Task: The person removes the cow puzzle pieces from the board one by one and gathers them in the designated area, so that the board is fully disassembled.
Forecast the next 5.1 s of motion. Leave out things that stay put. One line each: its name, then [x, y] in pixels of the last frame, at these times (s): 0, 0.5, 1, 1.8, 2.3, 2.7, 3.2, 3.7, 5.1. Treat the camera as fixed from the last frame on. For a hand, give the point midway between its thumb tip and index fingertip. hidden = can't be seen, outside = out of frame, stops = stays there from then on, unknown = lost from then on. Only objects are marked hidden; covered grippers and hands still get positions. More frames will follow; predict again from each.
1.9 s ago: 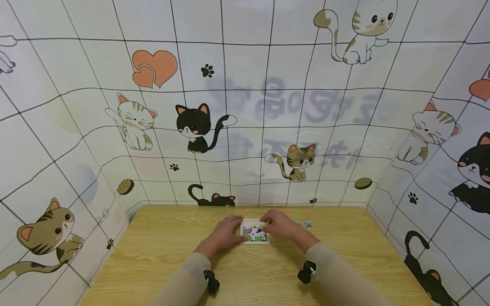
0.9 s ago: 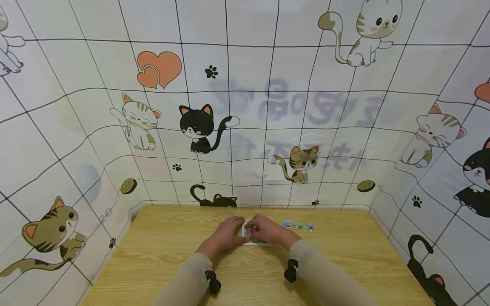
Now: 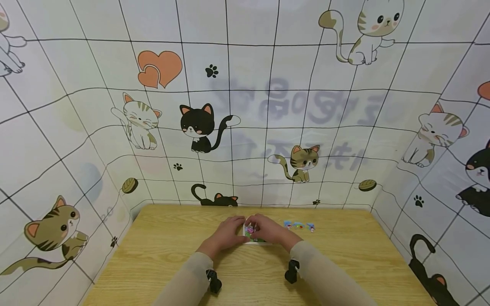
pink cow-face puzzle piece: [250, 229] [250, 229] [253, 226] [269, 226] [279, 226] [286, 228] [292, 227] [293, 229] [291, 234]
right hand: [251, 232] [251, 231] [253, 227] [270, 227] [281, 228] [289, 230] [294, 228] [295, 231] [293, 236]

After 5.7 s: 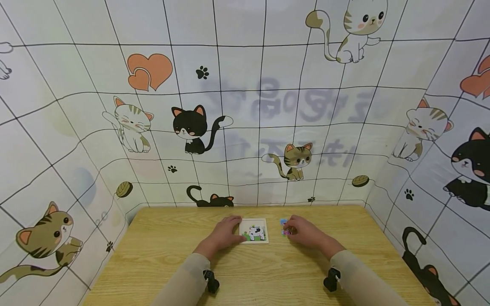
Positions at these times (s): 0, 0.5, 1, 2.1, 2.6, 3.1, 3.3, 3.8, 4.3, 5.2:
right hand: [288, 235] [286, 232] [274, 229] [255, 232] [255, 232] [254, 231] [255, 231] [254, 231] [256, 229] [262, 225]

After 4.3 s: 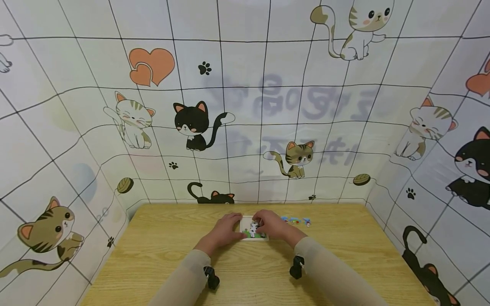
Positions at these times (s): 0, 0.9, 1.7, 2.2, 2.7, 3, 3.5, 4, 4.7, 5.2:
white cow-body puzzle piece: [254, 227] [260, 224] [277, 224] [288, 224] [295, 227] [297, 229] stops
right hand: [257, 226] [262, 222] [280, 222] [291, 222] [299, 225] [301, 227] [300, 227] [300, 231] [301, 230] [296, 228]

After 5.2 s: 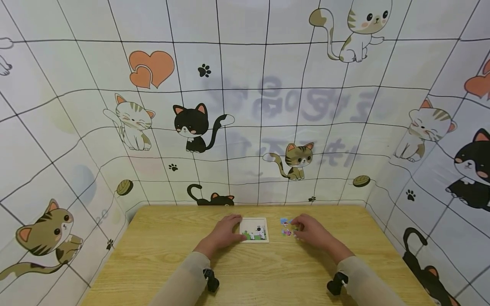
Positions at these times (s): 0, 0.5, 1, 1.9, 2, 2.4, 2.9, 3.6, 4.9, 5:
right hand: [295, 229] [276, 227] [262, 230] [260, 233] [260, 233] [260, 233] [261, 232] [262, 230] [267, 224] [269, 224]

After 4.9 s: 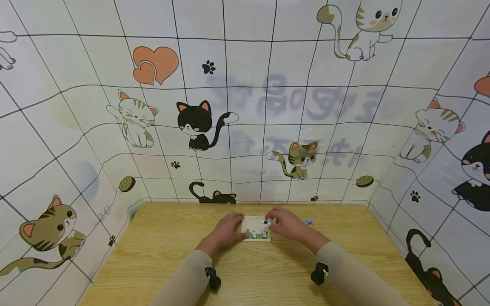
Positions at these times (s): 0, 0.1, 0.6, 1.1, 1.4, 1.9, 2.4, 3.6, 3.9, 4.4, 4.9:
black-spotted cow puzzle piece: [268, 223] [270, 222] [280, 220] [289, 220] [294, 220] [303, 221] [308, 221] [311, 230] stops
right hand: [270, 224] [272, 223] [282, 220] [292, 219] [296, 220] [305, 222] [311, 222] [315, 231] stops

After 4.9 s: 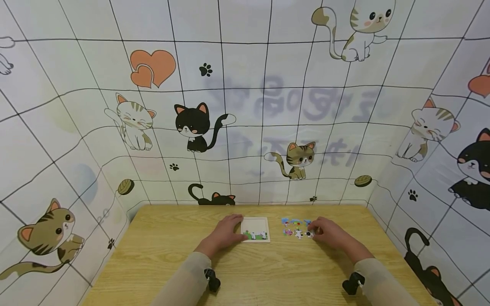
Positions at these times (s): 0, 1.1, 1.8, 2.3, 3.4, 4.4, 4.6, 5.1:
right hand: [313, 234] [285, 233] [255, 234] [250, 235] [250, 237] [250, 235] [250, 234] [254, 232]

